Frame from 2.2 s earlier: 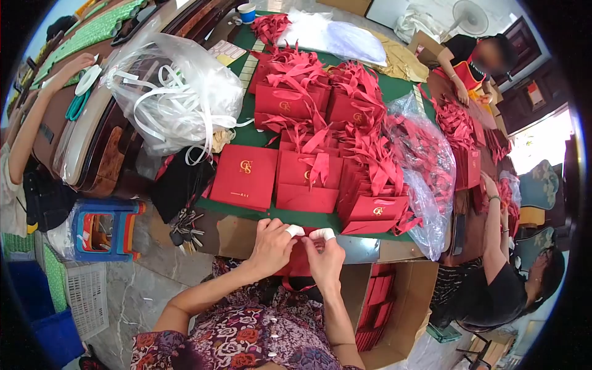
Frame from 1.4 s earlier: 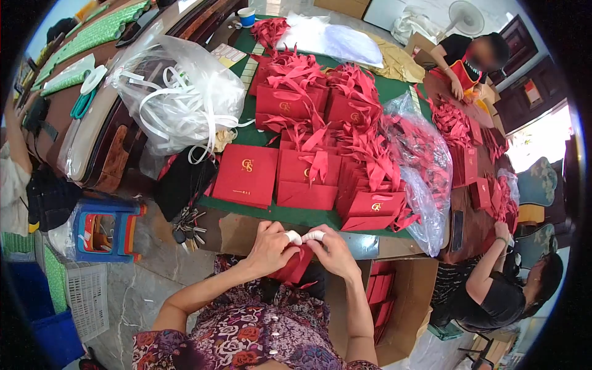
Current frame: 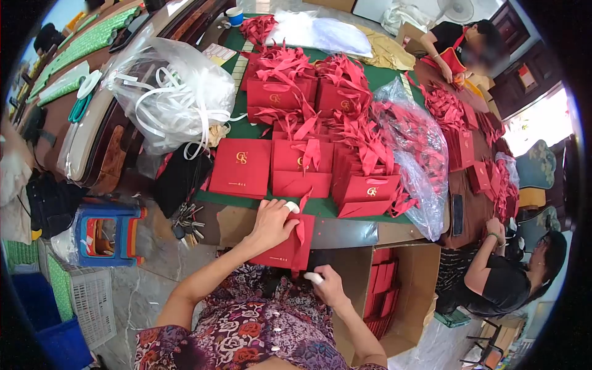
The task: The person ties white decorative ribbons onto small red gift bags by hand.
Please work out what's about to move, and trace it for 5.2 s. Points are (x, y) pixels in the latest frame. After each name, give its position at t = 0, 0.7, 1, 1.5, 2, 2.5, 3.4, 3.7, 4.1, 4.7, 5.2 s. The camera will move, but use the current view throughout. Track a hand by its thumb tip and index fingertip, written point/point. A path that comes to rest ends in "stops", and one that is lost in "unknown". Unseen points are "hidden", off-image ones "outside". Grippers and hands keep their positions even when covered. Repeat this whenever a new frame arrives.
red ribbon: (301, 236) (300, 230) (299, 234) (292, 231) (274, 237) (312, 230) (317, 234) (318, 232) (318, 232) (297, 231) (295, 256)
left hand: (296, 222)/(293, 212) (296, 222)/(294, 211) (296, 222)/(295, 212) (289, 220)/(291, 211) (257, 228)/(259, 217) (259, 220)/(260, 207) (267, 222)/(269, 218) (267, 223)/(269, 220) (271, 224)/(273, 221) (278, 230)/(276, 222) (284, 240)/(282, 230)
right hand: (312, 281)/(310, 273) (300, 276)/(288, 265) (292, 270)/(294, 264) (298, 241)/(302, 242) (282, 239)/(288, 229) (275, 232)/(278, 228) (282, 232)/(285, 229) (282, 232)/(285, 229) (282, 234)/(285, 231) (287, 232)/(293, 222) (290, 229)/(290, 227)

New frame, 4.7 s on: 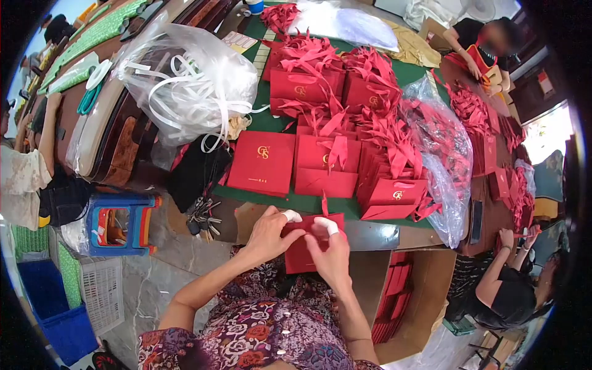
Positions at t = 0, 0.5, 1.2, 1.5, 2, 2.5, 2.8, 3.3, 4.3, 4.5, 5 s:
red gift bag with gold logo: (303, 248) (309, 252) (304, 252) (307, 254) (306, 255) (309, 253) (309, 254) (320, 250) (290, 240) (293, 235) (306, 231)
red ribbon: (319, 233) (316, 258) (310, 252) (314, 248) (315, 249) (317, 251) (317, 250) (325, 241) (314, 199) stops
left hand: (299, 232)/(297, 222) (305, 242)/(304, 232) (302, 233)/(302, 222) (302, 241)/(303, 231) (309, 223)/(300, 219) (316, 213)/(310, 211) (317, 216)/(313, 213) (311, 261)/(305, 225) (299, 271)/(307, 249) (312, 267)/(315, 244) (338, 260)/(339, 240)
right hand: (309, 234)/(316, 223) (312, 231)/(311, 228) (307, 219)/(309, 221) (321, 204)/(319, 207) (320, 211)/(326, 208) (324, 211)/(326, 206) (325, 212)/(323, 206) (353, 213)/(351, 211) (413, 225)/(418, 223) (408, 227)/(411, 226) (410, 225)/(418, 223)

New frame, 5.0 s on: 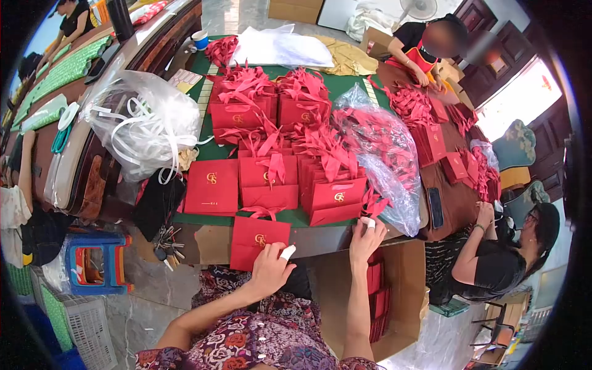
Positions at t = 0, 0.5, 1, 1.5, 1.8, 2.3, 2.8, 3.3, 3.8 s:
red gift bag with gold logo: (259, 243) (259, 242) (259, 242) (268, 248) (267, 250) (270, 250) (269, 252) (271, 255) (269, 257)
red ribbon: (371, 211) (282, 249) (286, 257) (284, 235) (277, 236) (274, 235) (275, 235) (283, 245) (285, 253)
left hand: (294, 266)/(290, 247) (278, 241)/(293, 247) (280, 253)/(281, 256) (267, 235)/(266, 216) (267, 236)/(267, 221) (268, 234)/(271, 229) (267, 235)/(267, 228) (275, 243)/(272, 233) (274, 249)/(274, 244)
right hand: (360, 223)/(367, 219) (284, 273)/(282, 266) (291, 246)/(287, 242) (286, 237)/(288, 233) (279, 234)/(282, 231) (278, 235)/(282, 233) (278, 235)/(282, 233) (287, 228)/(289, 224) (279, 241)/(278, 237)

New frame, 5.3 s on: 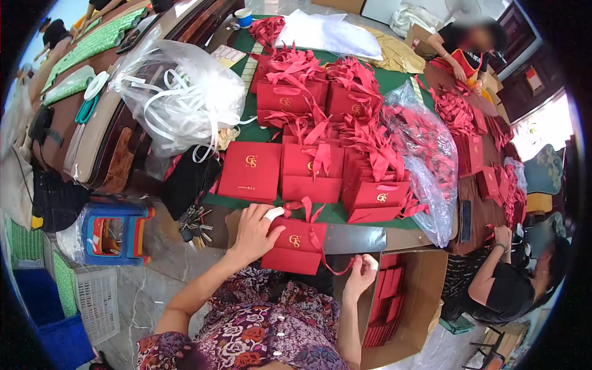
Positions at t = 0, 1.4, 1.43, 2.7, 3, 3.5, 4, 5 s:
red gift bag with gold logo: (294, 246) (291, 249) (291, 249) (297, 251) (301, 253) (303, 254) stops
red ribbon: (324, 253) (295, 233) (295, 233) (301, 250) (300, 255) (306, 251) stops
left hand: (282, 227)/(280, 212) (285, 230)/(283, 224) (285, 230)/(283, 224) (290, 240)/(293, 233) (289, 243)/(295, 236) (288, 240)/(288, 233) (305, 223)/(294, 217) (288, 251)/(290, 233)
right hand: (357, 258)/(361, 256) (289, 232)/(293, 232) (289, 232)/(293, 232) (305, 227)/(308, 225) (302, 234)/(304, 231) (320, 208)/(319, 209) (314, 213)/(319, 212) (323, 217)/(320, 213)

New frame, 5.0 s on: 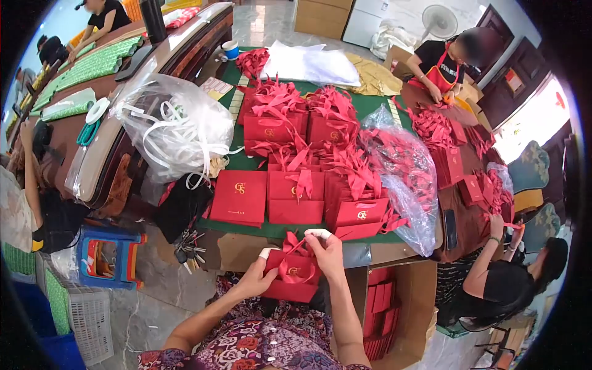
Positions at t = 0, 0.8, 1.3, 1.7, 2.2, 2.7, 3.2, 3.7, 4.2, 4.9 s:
red gift bag with gold logo: (292, 276) (276, 288) (280, 291) (282, 284) (293, 238) (301, 202) (298, 197) stops
red gift bag with gold logo: (239, 196) (239, 196) (239, 196) (239, 196) (239, 196) (239, 196) (239, 196) (239, 196) (256, 240) (286, 255)
red ribbon: (291, 240) (291, 240) (279, 243) (280, 239) (293, 196) hidden hidden hidden hidden hidden
red ribbon: (290, 266) (285, 264) (286, 263) (280, 250) (291, 206) hidden hidden hidden hidden hidden
red ribbon: hidden hidden hidden hidden hidden hidden hidden hidden (391, 225) (336, 258)
left hand: (277, 268)/(278, 252) (260, 275)/(260, 256) (267, 280)/(266, 260) (268, 274)/(264, 259) (280, 234)/(267, 215) (285, 198)/(268, 177) (256, 225)/(244, 197) (237, 230)/(245, 210) (243, 267)/(255, 258) (288, 282)/(289, 265)
right hand: (308, 236)/(305, 233) (300, 244)/(293, 256) (293, 253)/(270, 237) (278, 232)/(275, 222) (292, 184)/(295, 177) (301, 220)/(312, 196) (288, 218)/(296, 197) (333, 246)/(339, 237) (384, 235)/(391, 232) (318, 266)/(319, 260)

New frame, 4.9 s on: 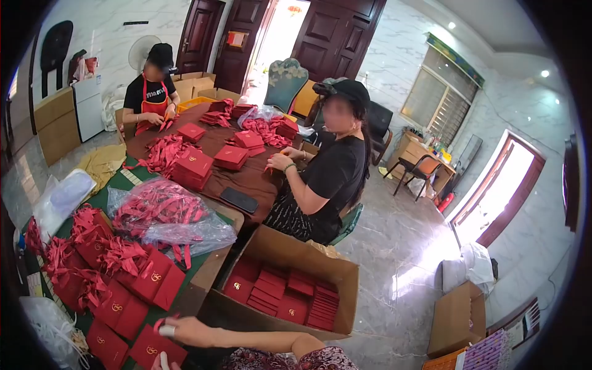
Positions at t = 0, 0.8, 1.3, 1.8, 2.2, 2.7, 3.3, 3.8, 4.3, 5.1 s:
red gift bag with gold logo: (155, 350) (151, 350) (151, 350) (159, 352) (159, 353) (159, 352) (160, 355) (165, 358) (160, 361) (151, 357)
red ribbon: (174, 319) (195, 341) (171, 353) (156, 340) (148, 340) (149, 341) (148, 344) (161, 348) (155, 343) (163, 346)
left hand: (176, 362)/(162, 353) (165, 359)/(170, 356) (164, 356)/(163, 353) (151, 346)/(136, 337) (149, 346)/(139, 339) (147, 346)/(140, 339) (148, 345)/(141, 341) (156, 350)/(149, 347) (161, 354)/(155, 351) (151, 352)/(142, 348)
right hand: (173, 335)/(168, 331) (160, 353)/(156, 350) (165, 345)/(160, 342) (158, 336)/(156, 333) (151, 337)/(150, 333) (148, 338)/(147, 334) (151, 340)/(148, 336) (149, 340)/(149, 338) (146, 336)/(146, 333) (183, 340)/(180, 334)

